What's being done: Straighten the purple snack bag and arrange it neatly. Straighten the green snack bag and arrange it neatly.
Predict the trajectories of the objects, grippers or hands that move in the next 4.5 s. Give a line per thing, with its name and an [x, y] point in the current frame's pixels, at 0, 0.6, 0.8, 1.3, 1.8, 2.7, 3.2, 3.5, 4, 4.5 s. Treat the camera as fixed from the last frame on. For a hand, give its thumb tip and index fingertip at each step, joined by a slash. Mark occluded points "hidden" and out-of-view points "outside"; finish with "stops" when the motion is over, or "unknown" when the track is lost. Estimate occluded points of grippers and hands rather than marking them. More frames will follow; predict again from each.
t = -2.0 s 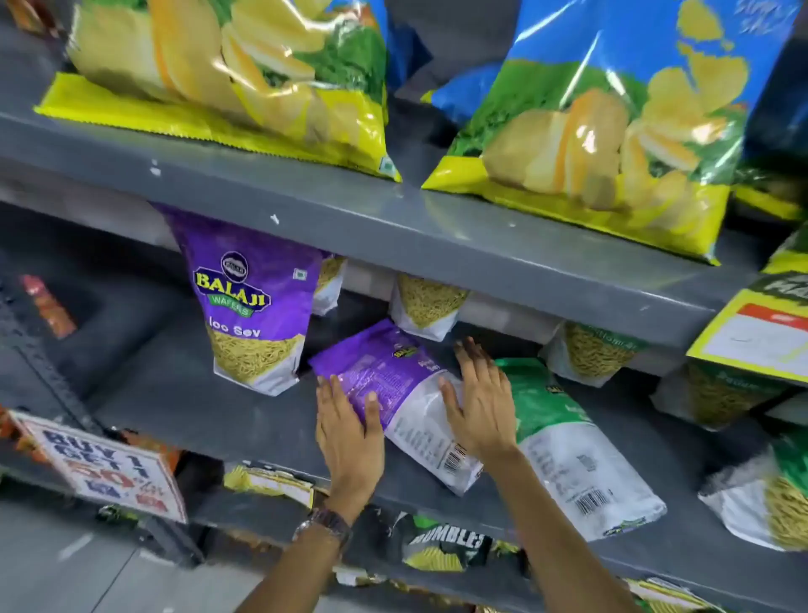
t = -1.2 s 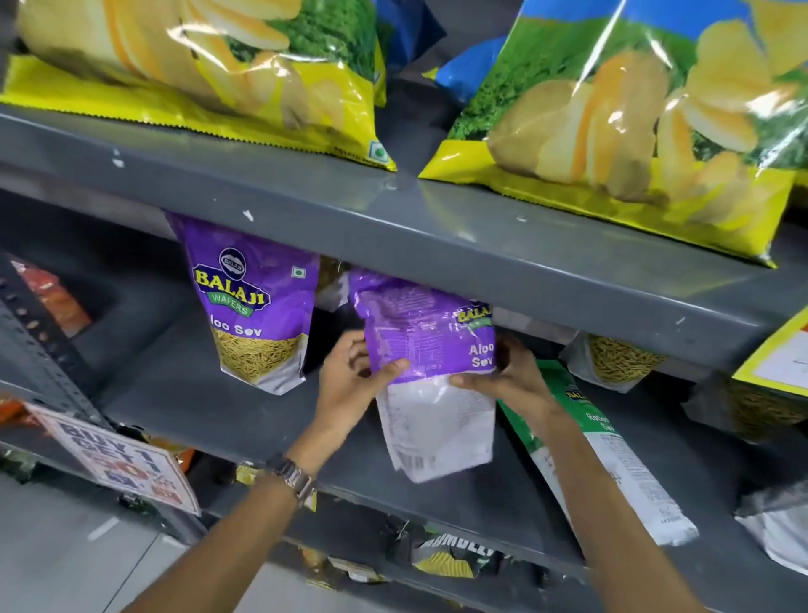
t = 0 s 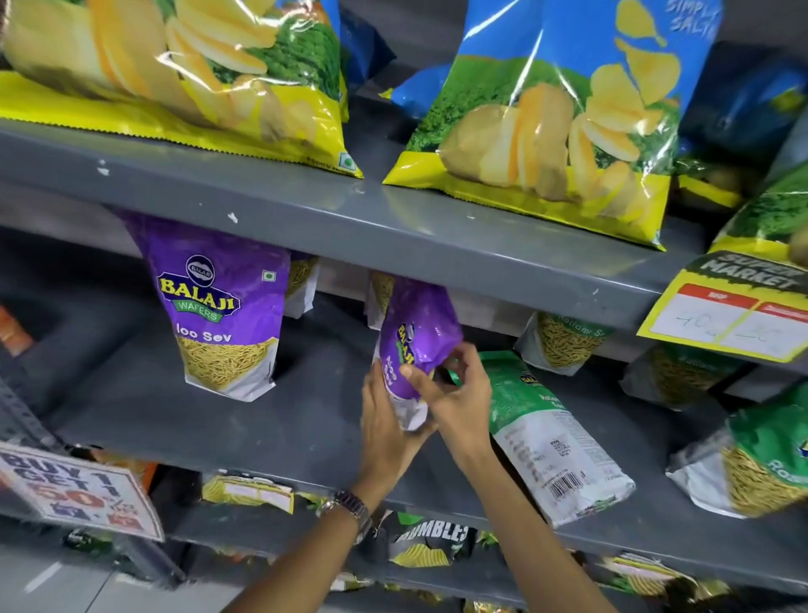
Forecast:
green Balaji Ratlami Sev bag: [545, 436] [545, 436] [545, 436] [545, 436] [545, 436] [637, 408] [657, 410] [662, 415] [626, 411] [623, 402]
left hand: [447, 417]/[385, 358] [385, 390]/[381, 348] [374, 379]/[350, 334] [379, 394]/[357, 360] [439, 437]/[420, 416] [584, 408]/[559, 377] [596, 446]/[587, 418] [649, 495]/[585, 414] [635, 460]/[568, 394] [584, 432]/[548, 376]
right hand: [401, 371]/[431, 345] [423, 346]/[455, 301] [424, 360]/[448, 322] [425, 359]/[447, 331] [558, 386]/[572, 381] [619, 436]/[644, 409] [645, 401]/[659, 373] [645, 414]/[662, 390] [663, 431]/[668, 408] [641, 431]/[666, 395]

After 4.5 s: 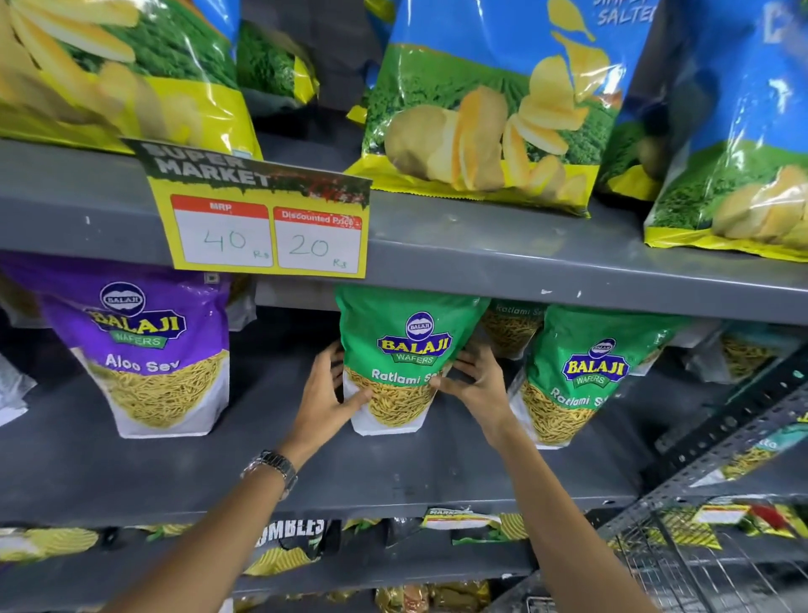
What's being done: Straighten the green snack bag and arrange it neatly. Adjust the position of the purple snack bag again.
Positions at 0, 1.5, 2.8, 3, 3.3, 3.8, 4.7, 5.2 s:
purple Balaji Aloo Sev bag: [141, 345] [141, 345] [141, 345] [141, 345] [141, 345] [141, 345] [141, 337] [125, 367]
green Balaji Ratlami Sev bag: [401, 358] [396, 364] [410, 357] [416, 364] [428, 393] [436, 403] [414, 416] [414, 416]
green Balaji Ratlami Sev bag: [587, 373] [577, 386] [608, 422] stops
left hand: [376, 395]/[344, 345] [548, 382]/[544, 368] [369, 363]/[363, 352] [370, 375]/[363, 364] [375, 404]/[368, 390] [376, 423]/[368, 402] [84, 353]/[106, 365] [58, 392]/[85, 397]
right hand: [428, 384]/[456, 344] [617, 377]/[609, 384] [450, 361]/[445, 362] [455, 371]/[450, 379] [469, 403]/[466, 415] [477, 417]/[472, 416] [212, 354]/[202, 358] [199, 394]/[190, 407]

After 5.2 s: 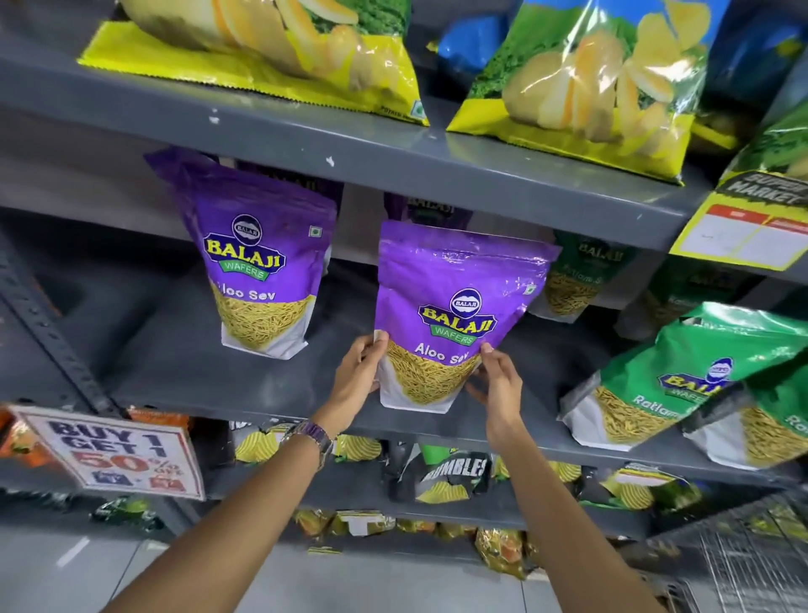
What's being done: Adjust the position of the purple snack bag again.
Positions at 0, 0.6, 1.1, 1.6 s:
left hand: [383, 333]/[387, 338] [384, 341]/[389, 346] [199, 308]/[175, 302] [213, 297]/[211, 292]
right hand: [483, 346]/[479, 356] [486, 360]/[482, 369] [295, 351]/[316, 325] [279, 295]/[289, 273]

